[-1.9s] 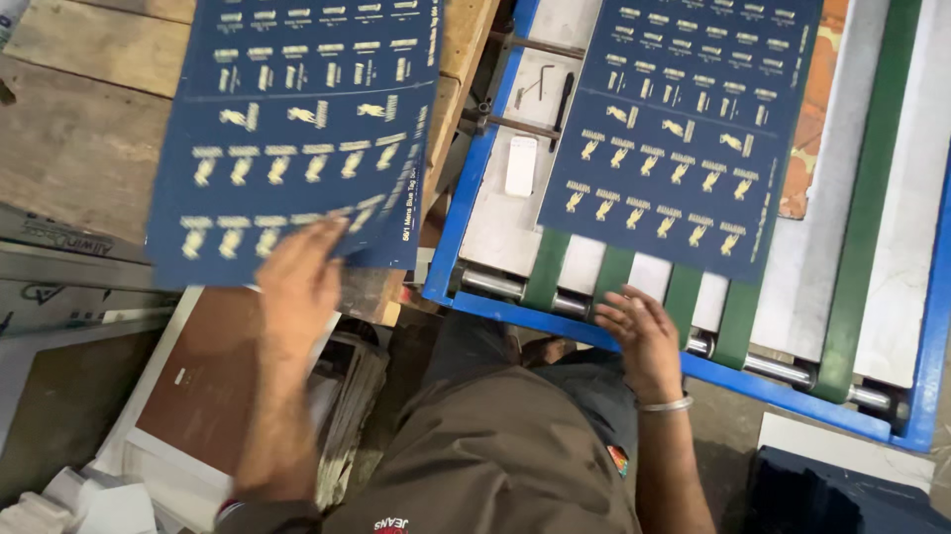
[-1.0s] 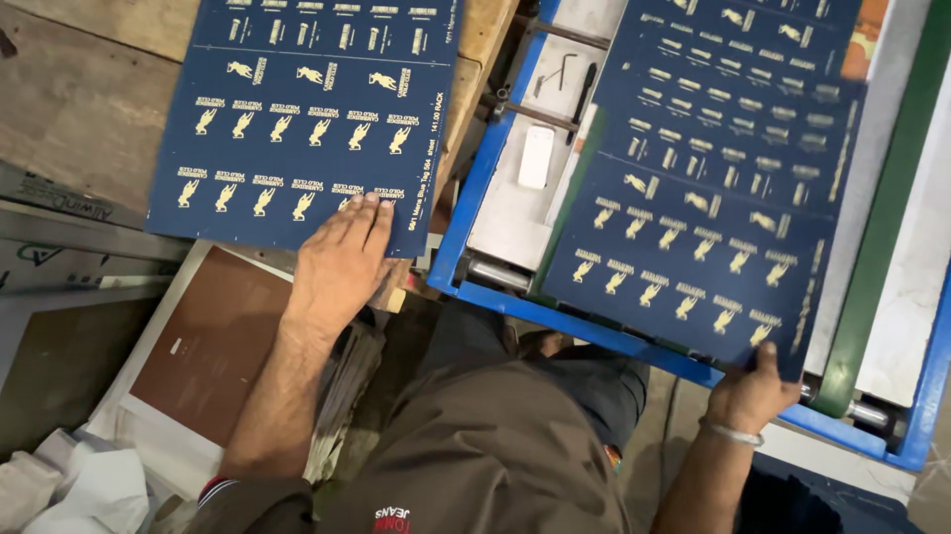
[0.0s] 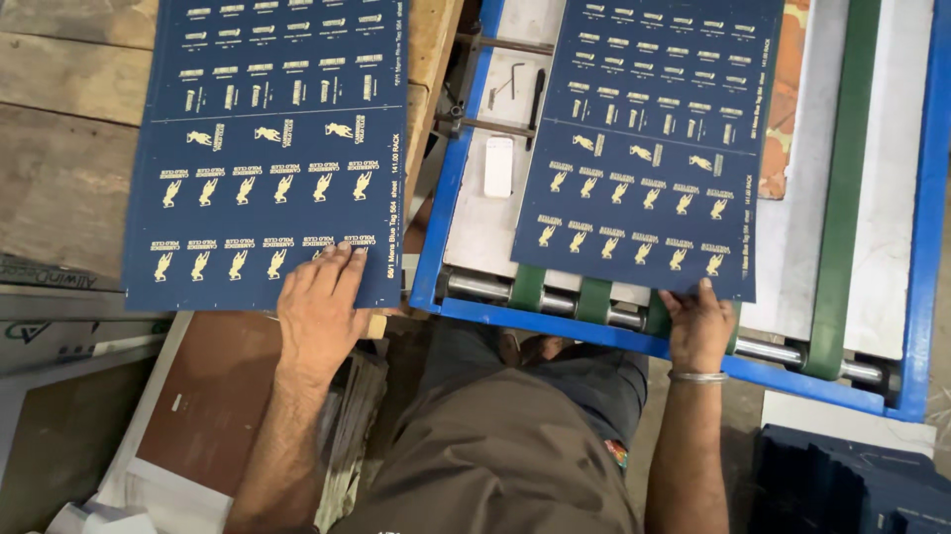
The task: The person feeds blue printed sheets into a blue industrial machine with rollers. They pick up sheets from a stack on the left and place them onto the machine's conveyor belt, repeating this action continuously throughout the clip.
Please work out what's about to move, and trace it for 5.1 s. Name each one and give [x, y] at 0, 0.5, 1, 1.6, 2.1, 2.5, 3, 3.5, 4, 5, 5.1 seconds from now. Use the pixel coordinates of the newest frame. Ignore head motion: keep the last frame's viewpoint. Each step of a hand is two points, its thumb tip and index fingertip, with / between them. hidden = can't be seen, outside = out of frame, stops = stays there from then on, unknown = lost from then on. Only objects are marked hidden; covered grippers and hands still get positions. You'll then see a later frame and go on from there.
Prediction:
blue printed sheet: [654, 126] [619, 55] [619, 55] [619, 55] [619, 55] hidden hidden hidden hidden hidden hidden
blue printed sheet: [272, 131] [276, 135] [477, 178] [629, 211] [644, 148] [602, 84] [602, 84] [602, 84] [602, 84] hidden hidden
blue printed sheet: hidden hidden [257, 131] [257, 131] [257, 131] [308, 146] [545, 165] [667, 189] [655, 189] [655, 71] [655, 71]
blue printed sheet: hidden hidden hidden hidden hidden [281, 117] [281, 117] [281, 117] [281, 117] [421, 140] [487, 159]
left hand: [373, 298]/[360, 249] [317, 286]/[320, 247] [446, 322]/[426, 257] [368, 278]/[360, 240] [358, 286]/[354, 243] [399, 296]/[400, 257] [518, 393]/[518, 324] [510, 379]/[519, 322] [385, 282]/[369, 243] [521, 335]/[511, 274] [462, 306]/[434, 243]
right hand: [705, 280]/[704, 275] [658, 256]/[647, 249] [639, 279]/[646, 255] [711, 354]/[722, 340] [713, 275]/[712, 264] [593, 287]/[578, 275] [678, 277]/[685, 259] [738, 326]/[746, 313] [729, 320]/[737, 307] [575, 264]/[568, 249] [648, 269]/[653, 249]

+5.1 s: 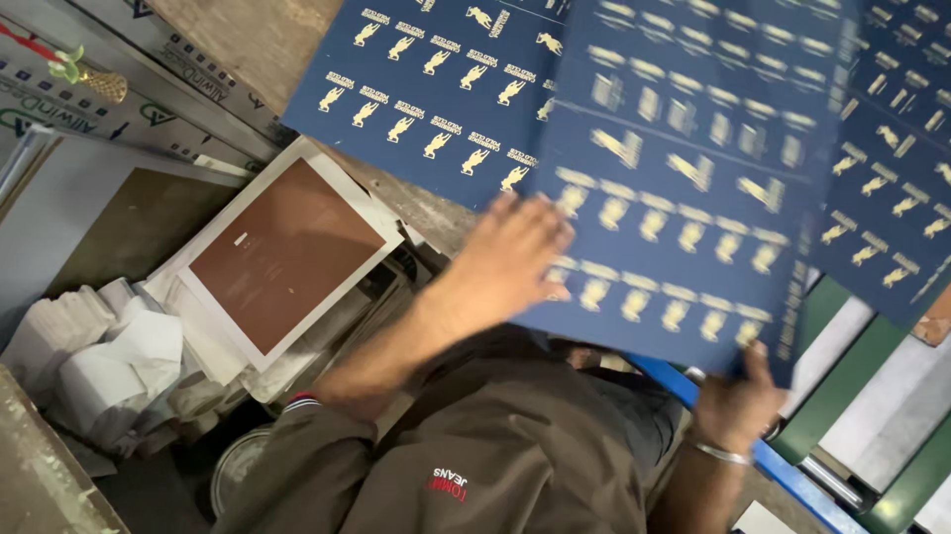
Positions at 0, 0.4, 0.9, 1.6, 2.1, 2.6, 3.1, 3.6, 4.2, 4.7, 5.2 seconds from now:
blue printed sheet: [687, 171] [828, 258] [813, 275] outside outside outside outside outside hidden hidden hidden
blue printed sheet: [438, 59] [438, 59] [438, 59] [538, 54] [620, 134] [809, 256] [778, 273] [821, 206] outside stops
blue printed sheet: hidden hidden hidden hidden [486, 44] [486, 44] [486, 44] [486, 44] [613, 116] [814, 245] [781, 273]
left hand: [566, 299]/[566, 227] [524, 214]/[526, 179] [497, 254]/[513, 206] [463, 231]/[495, 192] [611, 362]/[627, 297] [498, 229]/[515, 180] [491, 250]/[513, 196] [488, 245]/[511, 198] [625, 359]/[642, 300] [516, 220]/[513, 170] [506, 249]/[514, 193]
right hand: [753, 342]/[765, 324] [838, 432]/[855, 434] [781, 453]/[795, 444] [726, 364]/[714, 348] [642, 321]/[631, 315] [831, 420]/[846, 414] [778, 445]/[795, 434] [779, 360]/[774, 353] [663, 306]/[659, 285] [838, 411]/[852, 405] [784, 445]/[795, 438]

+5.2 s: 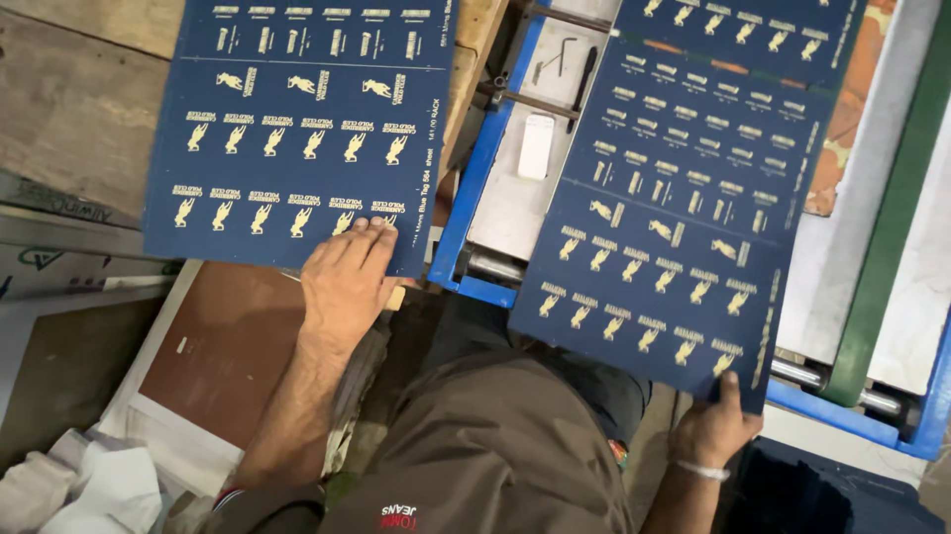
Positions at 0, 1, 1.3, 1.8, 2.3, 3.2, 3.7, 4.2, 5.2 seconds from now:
blue printed sheet: [672, 223] [720, 79] [720, 79] [720, 79] [720, 79] hidden hidden hidden hidden
blue printed sheet: [305, 92] [319, 104] [460, 138] [707, 200] [679, 203] [783, 72] [783, 72] [783, 72] hidden
blue printed sheet: hidden [304, 82] [304, 82] [304, 82] [304, 82] [394, 129] [642, 156] [677, 225] outside
blue printed sheet: hidden hidden hidden hidden hidden [301, 65] [301, 65] [301, 65] [336, 101]
left hand: [407, 280]/[392, 227] [395, 251]/[395, 214] [528, 346]/[525, 278] [403, 262]/[395, 203] [410, 276]/[394, 214] [494, 292]/[502, 257] [413, 248]/[386, 187] [410, 265]/[398, 210] [419, 260]/[424, 228]
right hand: [732, 373]/[742, 363] [574, 301]/[560, 274] [591, 280]/[595, 262] [772, 352]/[781, 339] [738, 354]/[751, 340] [558, 313]/[548, 275] [737, 304]/[760, 288] [724, 375]/[743, 363] [605, 293]/[590, 270]

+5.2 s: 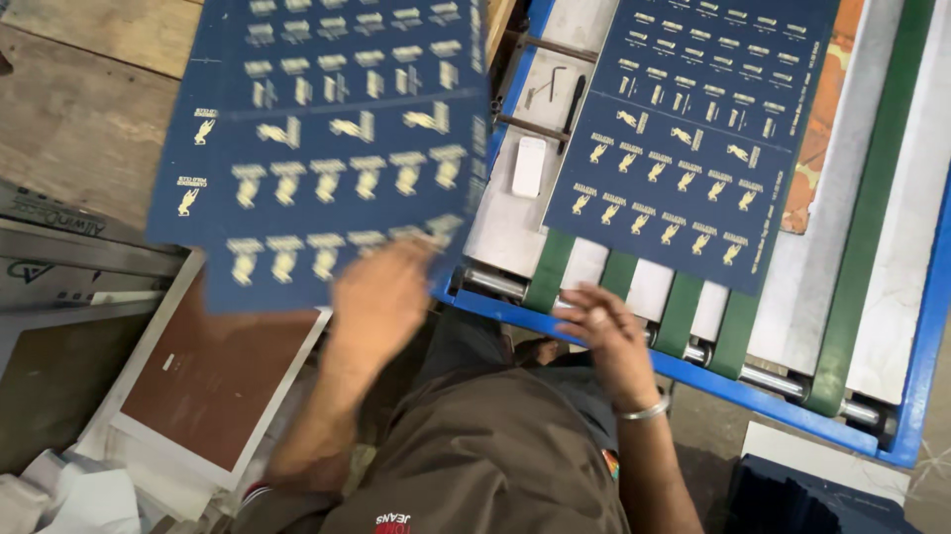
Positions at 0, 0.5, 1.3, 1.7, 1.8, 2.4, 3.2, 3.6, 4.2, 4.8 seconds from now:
blue printed sheet: [349, 131] [531, 175] [656, 207] [665, 164] outside outside outside outside outside hidden
blue printed sheet: [186, 148] [186, 148] [186, 148] [186, 148] [186, 148] [430, 156] [665, 230] [661, 200] [733, 34] [733, 34]
blue printed sheet: hidden hidden hidden hidden hidden [318, 88] [318, 88] [318, 88] [312, 93] [552, 159]
left hand: [420, 278]/[426, 248] [462, 307]/[440, 241] [406, 275]/[395, 225] [400, 275]/[394, 226] [384, 273]/[386, 226] [527, 339]/[528, 281] [407, 256]/[401, 208] [403, 271]/[403, 214] [366, 244]/[370, 208] [446, 277]/[420, 217]
right hand: [596, 311]/[582, 290] [666, 298]/[671, 283] [712, 377]/[731, 363] [702, 314]/[703, 310] [681, 315]/[676, 306] [563, 292]/[553, 288] [716, 382]/[733, 370] [713, 349]/[722, 338] [634, 304]/[621, 291] [673, 290]/[693, 266]

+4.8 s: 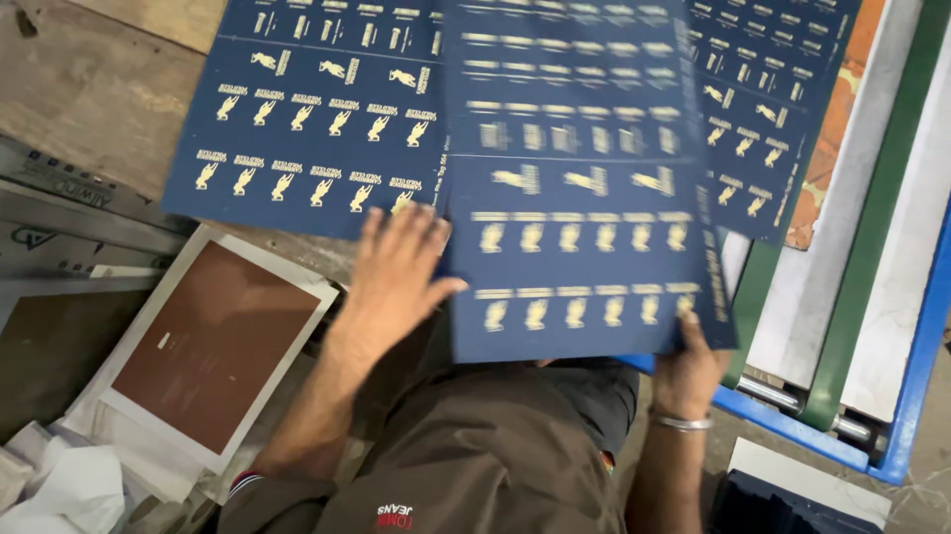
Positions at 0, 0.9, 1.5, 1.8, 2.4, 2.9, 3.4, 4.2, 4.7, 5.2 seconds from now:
blue printed sheet: [582, 175] [705, 239] [772, 149] [940, 107] [940, 107] [940, 107] [940, 107] hidden hidden hidden
blue printed sheet: [327, 82] [327, 82] [327, 82] [351, 71] [663, 166] [682, 248] [701, 187] [779, 30] stops
blue printed sheet: hidden hidden hidden [360, 65] [360, 65] [360, 65] [360, 65] [519, 122] [716, 213] [695, 232]
left hand: [463, 284]/[442, 221] [425, 270]/[432, 217] [424, 269]/[437, 219] [379, 221]/[387, 188] [453, 260]/[437, 198] [426, 261]/[429, 215] [413, 254]/[418, 223] [552, 337]/[556, 274] [425, 233]/[420, 189] [414, 252]/[423, 213]
right hand: [685, 311]/[705, 288] [721, 389]/[735, 379] [733, 307]/[724, 305] [657, 312]/[644, 297] [728, 318]/[747, 304] [721, 397]/[736, 385] [737, 328]/[745, 320] [603, 283]/[596, 272] [758, 359]/[771, 348] [729, 389]/[743, 375]

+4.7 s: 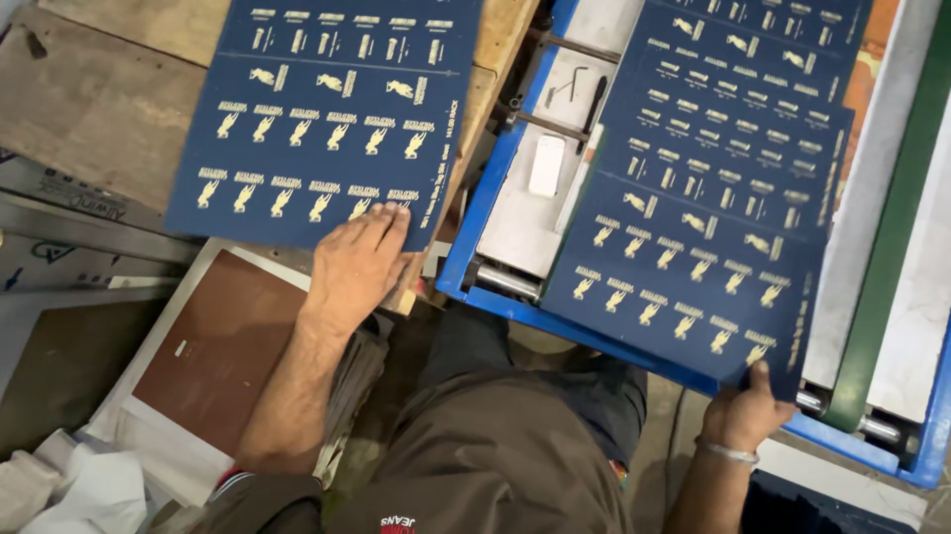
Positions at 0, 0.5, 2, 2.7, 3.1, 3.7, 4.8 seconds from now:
blue printed sheet: [703, 220] [680, 241] [761, 13] [761, 13] [761, 13] hidden hidden
blue printed sheet: [330, 89] [330, 89] [689, 191] [679, 232] [700, 176] [709, 102] [709, 102]
blue printed sheet: hidden hidden [332, 88] [332, 88] [332, 88] [452, 141] [676, 233]
left hand: [410, 251]/[403, 208] [401, 270]/[407, 231] [418, 248]/[403, 201] [415, 278]/[416, 228] [405, 277]/[409, 230] [541, 350]/[544, 290] [407, 267]/[409, 218]
right hand: [759, 363]/[773, 351] [729, 395]/[744, 380] [769, 337]/[782, 328] [737, 385]/[748, 371] [717, 327]/[703, 330] [568, 298]/[563, 279] [726, 388]/[742, 376]

